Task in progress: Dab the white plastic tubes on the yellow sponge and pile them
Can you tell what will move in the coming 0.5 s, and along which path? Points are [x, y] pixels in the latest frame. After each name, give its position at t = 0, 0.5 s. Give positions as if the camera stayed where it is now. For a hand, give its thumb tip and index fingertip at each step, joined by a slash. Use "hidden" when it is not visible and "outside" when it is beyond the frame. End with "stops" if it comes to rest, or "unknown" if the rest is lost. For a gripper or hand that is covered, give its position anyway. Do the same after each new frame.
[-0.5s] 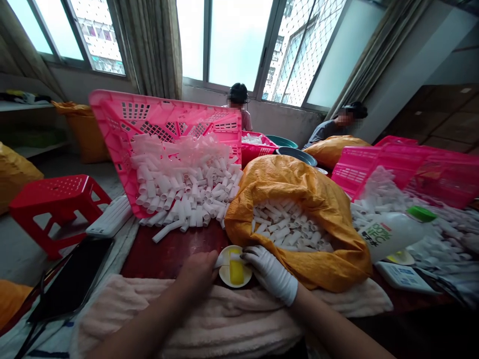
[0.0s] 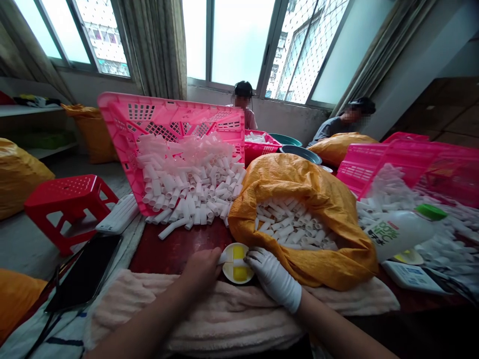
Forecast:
white plastic tube: [240, 263] [237, 274]
right hand: [250, 265]/[242, 262] [245, 290]/[238, 291]

